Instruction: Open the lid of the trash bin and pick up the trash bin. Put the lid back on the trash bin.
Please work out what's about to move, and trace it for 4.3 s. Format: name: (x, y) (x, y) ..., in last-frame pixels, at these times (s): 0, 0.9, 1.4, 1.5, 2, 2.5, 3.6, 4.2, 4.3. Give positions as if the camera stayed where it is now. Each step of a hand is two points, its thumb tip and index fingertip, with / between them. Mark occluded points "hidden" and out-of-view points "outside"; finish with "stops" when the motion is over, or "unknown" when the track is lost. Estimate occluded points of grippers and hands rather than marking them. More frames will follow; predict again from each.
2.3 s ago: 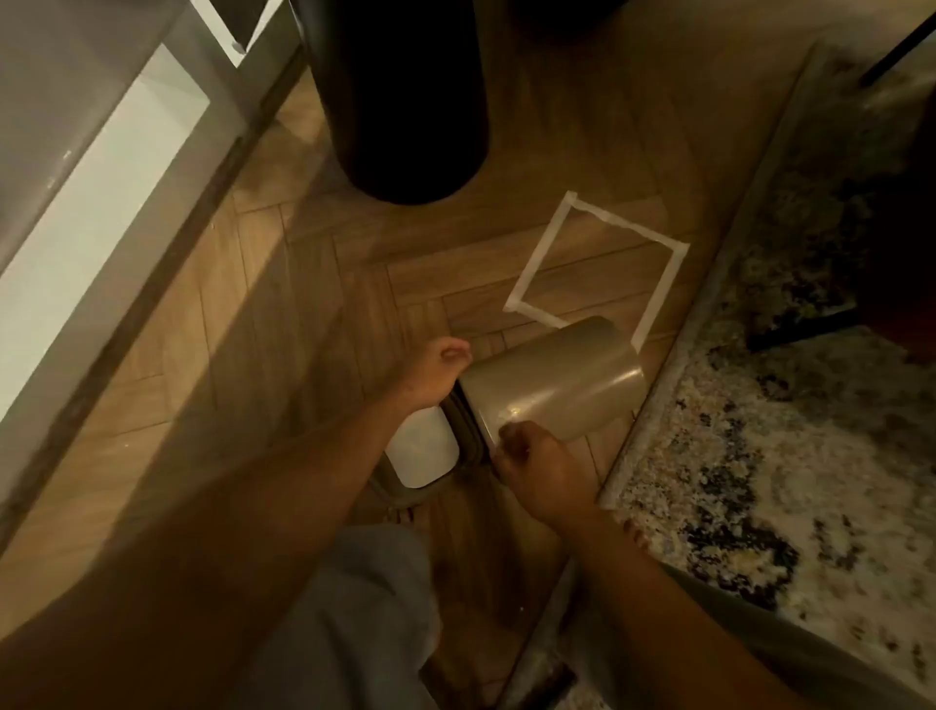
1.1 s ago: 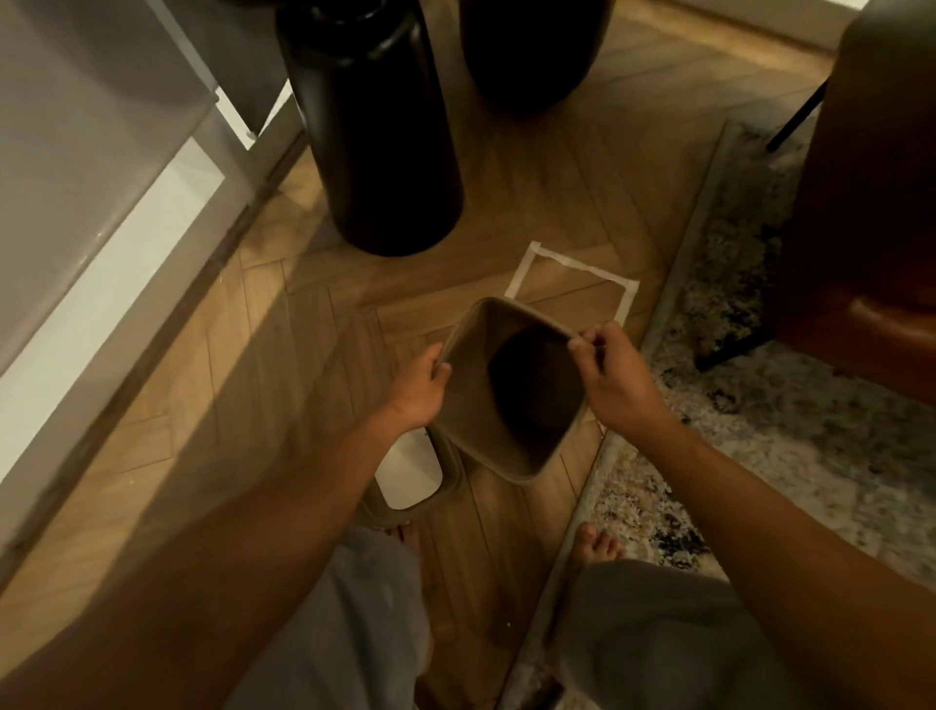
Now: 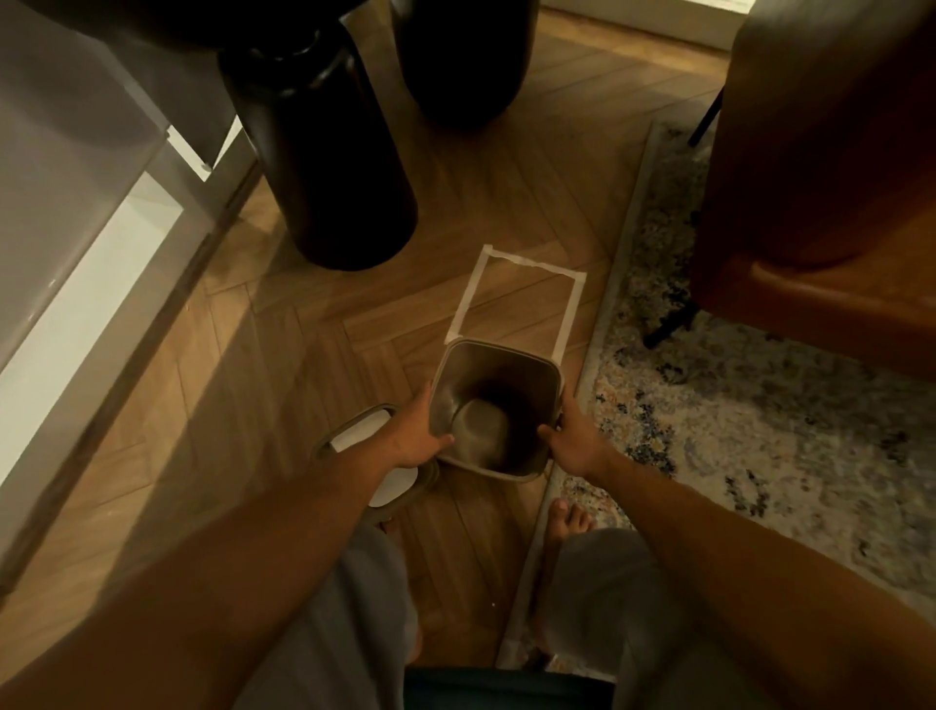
beige plastic trash bin body: (496, 410) (484, 419) (453, 435) (487, 497) stops
beige bin lid with white swing flap: (380, 463) (380, 463) (373, 463) (374, 463) (370, 459) (380, 465) (392, 415) (464, 371) (469, 375)
left hand: (456, 437)/(446, 378) (440, 427)/(422, 386) (358, 422)/(348, 409) (343, 427)/(333, 417) (309, 443)/(316, 447) (316, 448)/(325, 449) (358, 370)/(359, 373) (406, 345)/(406, 355) (417, 346)/(419, 355)
right hand: (544, 428)/(557, 379) (525, 407)/(537, 373) (442, 363)/(437, 340) (421, 364)/(415, 343) (347, 409)/(357, 398) (366, 424)/(379, 418) (372, 439)/(367, 441) (506, 367)/(495, 354) (511, 377)/(499, 363)

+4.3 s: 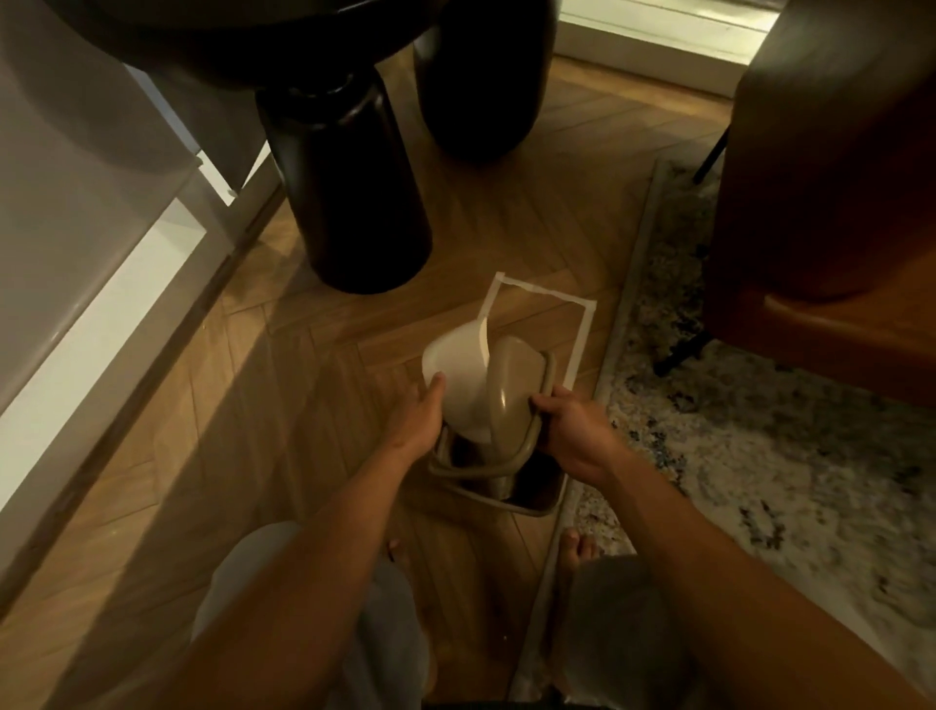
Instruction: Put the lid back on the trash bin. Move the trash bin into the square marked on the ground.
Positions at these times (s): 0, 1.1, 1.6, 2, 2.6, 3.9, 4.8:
beige bin lid with white swing flap: (487, 398) (509, 449) (509, 451) (511, 450) (512, 452) (501, 462) (502, 448)
left hand: (444, 368)/(441, 378) (463, 425)/(449, 433) (448, 433)/(447, 446) (456, 435)/(447, 436) (469, 422)/(445, 403) (484, 498)/(433, 437) (494, 457)/(448, 424)
right hand: (533, 400)/(520, 387) (579, 463)/(562, 447) (585, 481)/(569, 450) (578, 472)/(563, 450) (572, 412)/(569, 402) (517, 517)/(565, 432) (513, 523)/(564, 428)

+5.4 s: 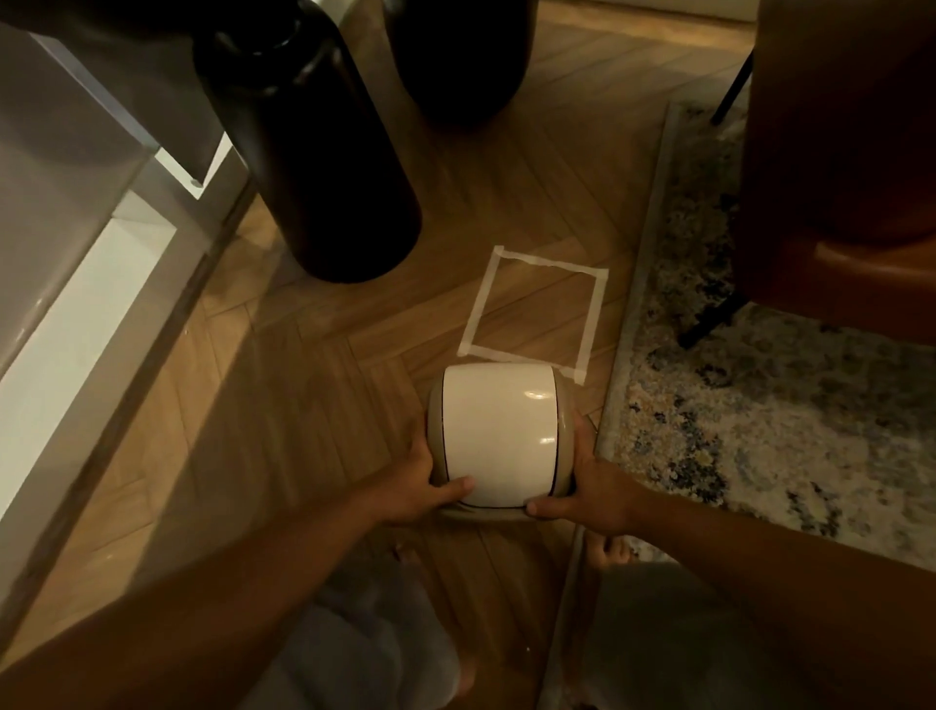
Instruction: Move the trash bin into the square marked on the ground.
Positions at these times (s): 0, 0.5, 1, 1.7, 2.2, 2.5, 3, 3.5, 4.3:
beige plastic trash bin body: hidden (499, 462) (507, 418) (520, 375) (526, 331) (534, 307) (540, 277) (543, 270) (547, 296)
beige bin lid with white swing flap: (500, 435) (505, 378) (510, 343) (523, 302) (534, 257) (541, 233) (551, 201) (553, 186) (560, 219)
left hand: (479, 480)/(434, 416) (476, 441)/(441, 357) (477, 397)/(448, 326) (500, 368)/(463, 295) (507, 318)/(472, 267) (520, 295)/(483, 228) (522, 257)/(497, 198) (527, 249)/(500, 192) (525, 279)/(501, 224)
right hand: (528, 509)/(572, 401) (526, 461)/(567, 358) (527, 416)/(572, 330) (540, 364)/(590, 292) (552, 315)/(594, 259) (558, 286)/(593, 231) (564, 255)/(600, 202) (570, 247)/(606, 194) (576, 280)/(619, 229)

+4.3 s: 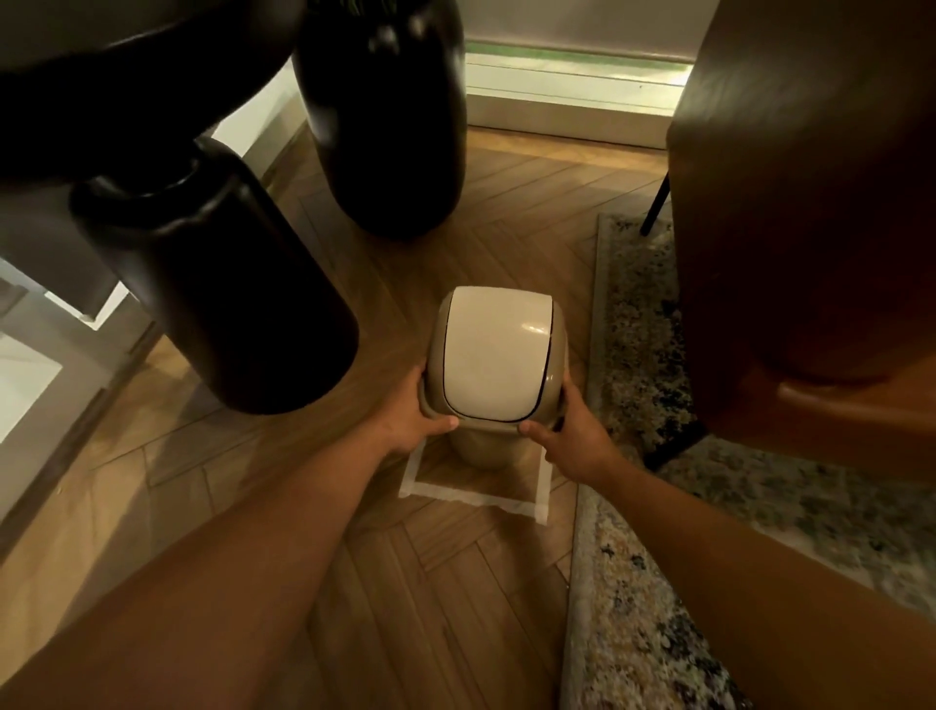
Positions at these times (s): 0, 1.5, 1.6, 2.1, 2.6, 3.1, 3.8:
left hand: (462, 426)/(432, 359) (460, 415)/(426, 327) (458, 412)/(426, 331) (446, 413)/(422, 336) stops
right hand: (519, 424)/(562, 362) (522, 428)/(567, 336) (522, 428)/(556, 346) (518, 427)/(545, 349) (523, 439)/(560, 340) (524, 435)/(555, 350) (522, 433)/(552, 338)

